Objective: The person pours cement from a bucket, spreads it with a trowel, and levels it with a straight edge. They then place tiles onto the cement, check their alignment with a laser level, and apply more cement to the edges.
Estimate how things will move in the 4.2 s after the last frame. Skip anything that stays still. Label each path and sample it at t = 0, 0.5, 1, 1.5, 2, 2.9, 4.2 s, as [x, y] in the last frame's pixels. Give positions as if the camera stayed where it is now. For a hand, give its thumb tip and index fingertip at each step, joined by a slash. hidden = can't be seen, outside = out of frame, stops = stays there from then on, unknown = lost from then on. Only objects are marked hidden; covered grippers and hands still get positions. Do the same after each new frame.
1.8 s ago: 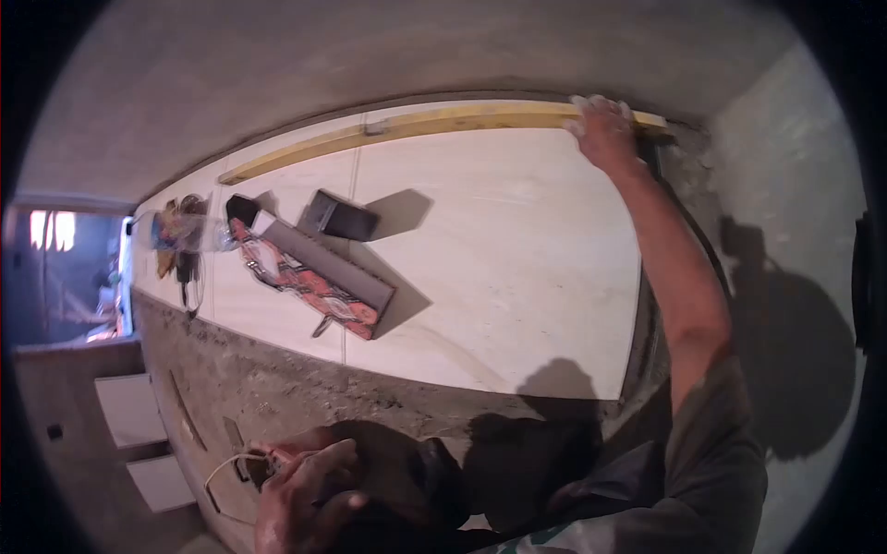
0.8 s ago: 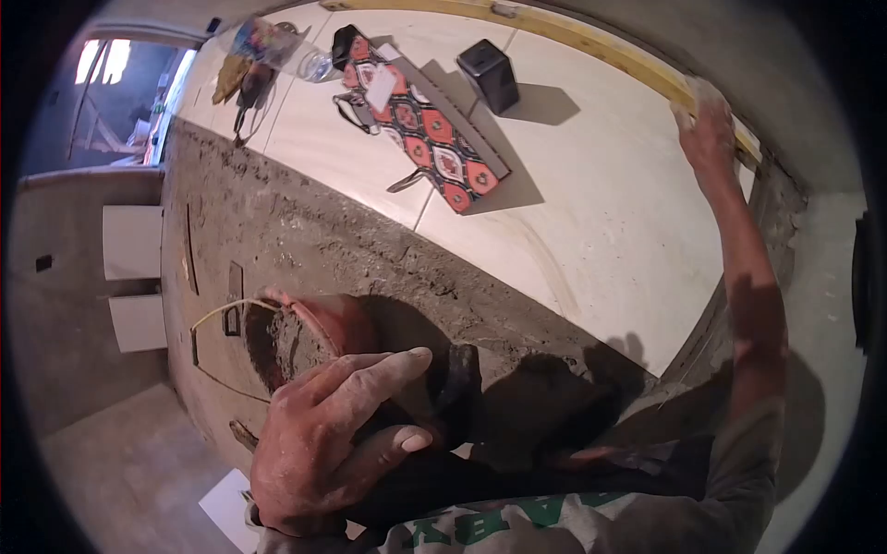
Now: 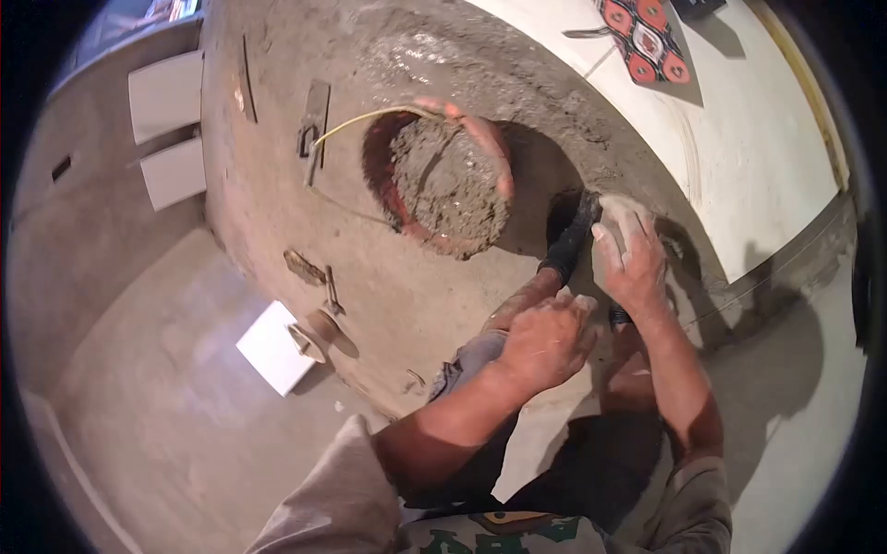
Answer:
flat steel finishing trowel: [313, 125] [313, 125] [313, 125] [313, 125] [318, 129] [336, 267] [544, 400]
left hand: [593, 333]/[586, 306] [503, 379]/[510, 363] [356, 371]/[359, 369] [330, 373]/[343, 370] [355, 354]/[360, 352] [281, 320]/[288, 322] [420, 425]/[430, 412]
right hand: [607, 226]/[611, 201] [514, 335]/[523, 316] [357, 374]/[368, 366] [318, 324]/[326, 315] [291, 173]/[287, 152] [311, 282]/[313, 278] [526, 436]/[537, 424]

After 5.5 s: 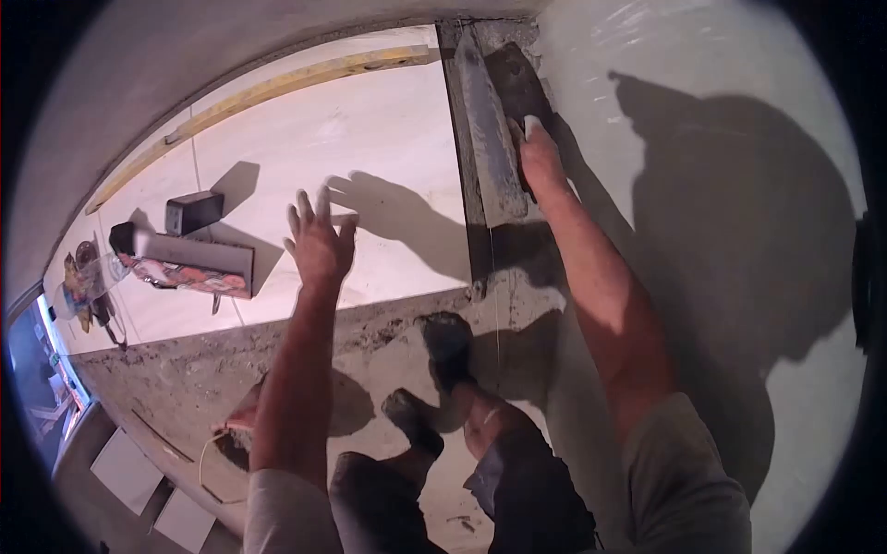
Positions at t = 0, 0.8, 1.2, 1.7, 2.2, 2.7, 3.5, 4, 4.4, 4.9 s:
flat steel finishing trowel: [492, 138] [461, 117] [450, 105] [457, 145] [481, 289] [466, 184] [490, 320] [495, 379] [483, 221] [464, 144]
left hand: [354, 220]/[324, 187] [353, 206]/[310, 170] stops
right hand: [512, 127]/[524, 119] [481, 83]/[495, 91] [472, 69]/[485, 78] [487, 114]/[493, 117] [514, 255]/[522, 255] [514, 134]/[501, 133] [521, 296]/[522, 295] [512, 384]/[525, 377] [525, 178]/[521, 186] [486, 124]/[498, 128]

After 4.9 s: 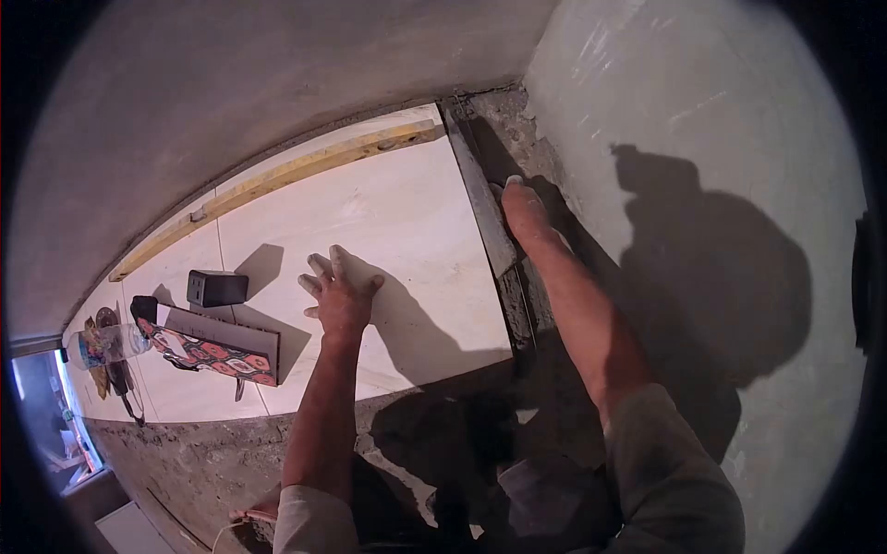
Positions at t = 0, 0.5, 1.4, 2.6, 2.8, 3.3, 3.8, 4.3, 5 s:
flat steel finishing trowel: [481, 197] [470, 163] [488, 184] [525, 149] [515, 139] [511, 139] [516, 152] [520, 195] [548, 289]
right hand: [498, 188]/[510, 192] [485, 157]/[496, 158] [514, 175]/[521, 181] [522, 160]/[535, 170] [511, 150]/[530, 151] [501, 155]/[519, 160] [501, 167]/[520, 168] [516, 216]/[532, 210] [542, 314]/[551, 307]

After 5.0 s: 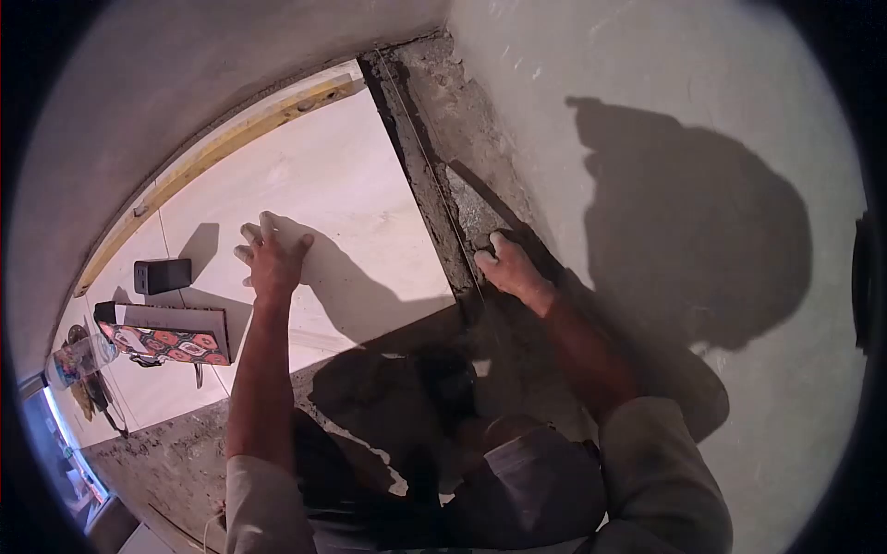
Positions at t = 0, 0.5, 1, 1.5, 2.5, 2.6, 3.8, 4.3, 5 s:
flat steel finishing trowel: [485, 229] [503, 288] [522, 278] [525, 256] [495, 171] [490, 129] [453, 94] [434, 91] [430, 89]
left hand: [307, 239]/[263, 213] [310, 241]/[267, 213] [301, 245]/[268, 216] [283, 275]/[264, 236] [284, 295]/[266, 244] stops
right hand: [481, 255]/[492, 248] [507, 315]/[510, 314] [528, 311]/[533, 306] [545, 291]/[550, 302] [491, 217]/[507, 213] [478, 163]/[493, 164] [438, 115]/[462, 110] [419, 105]/[436, 108] [418, 102]/[427, 108]

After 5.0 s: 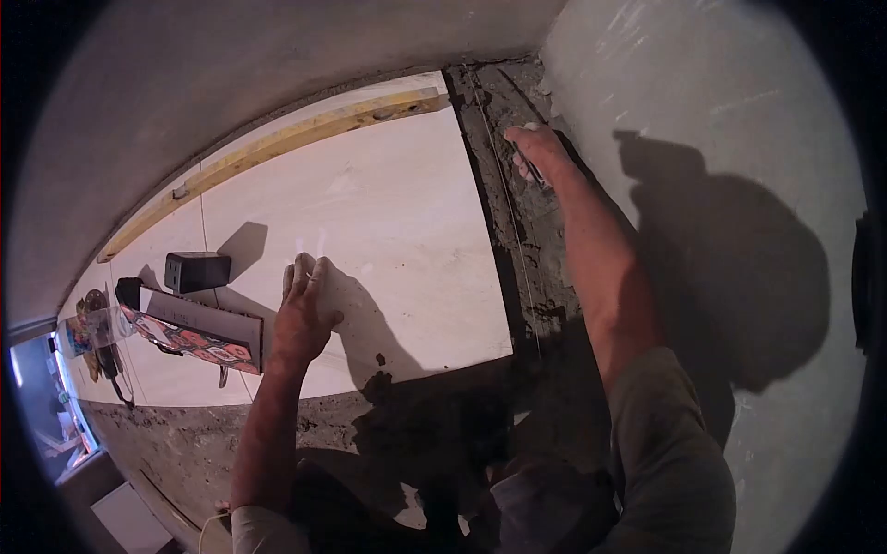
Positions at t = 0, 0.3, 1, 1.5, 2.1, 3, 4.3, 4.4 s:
flat steel finishing trowel: [521, 122] [514, 134] [527, 179] [534, 187] [569, 216] [579, 315] [541, 135] [556, 154]
right hand: [507, 134]/[514, 142] [511, 142]/[511, 150] [523, 188]/[525, 198] [532, 197]/[531, 207] [575, 228]/[571, 235] [558, 353]/[585, 341] [508, 154]/[527, 146] [522, 165]/[542, 155]

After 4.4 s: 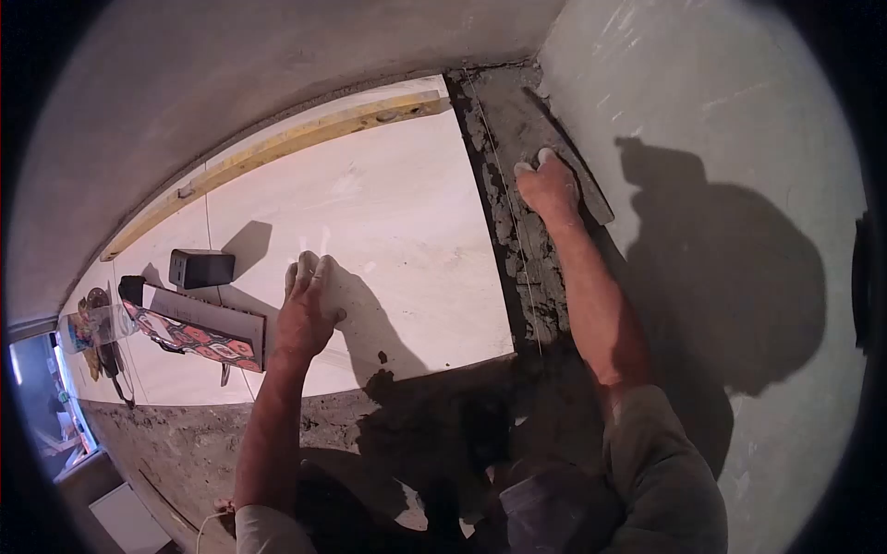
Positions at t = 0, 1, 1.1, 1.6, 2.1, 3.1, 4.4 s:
flat steel finishing trowel: [554, 155] [542, 149] [545, 155] [580, 248] [554, 136] [541, 142] [586, 237]
right hand: [522, 165]/[541, 156] [513, 168]/[521, 172] [517, 178]/[524, 182] [558, 272]/[582, 259] [527, 145]/[546, 143] [512, 155]/[529, 144] [563, 275]/[583, 263]

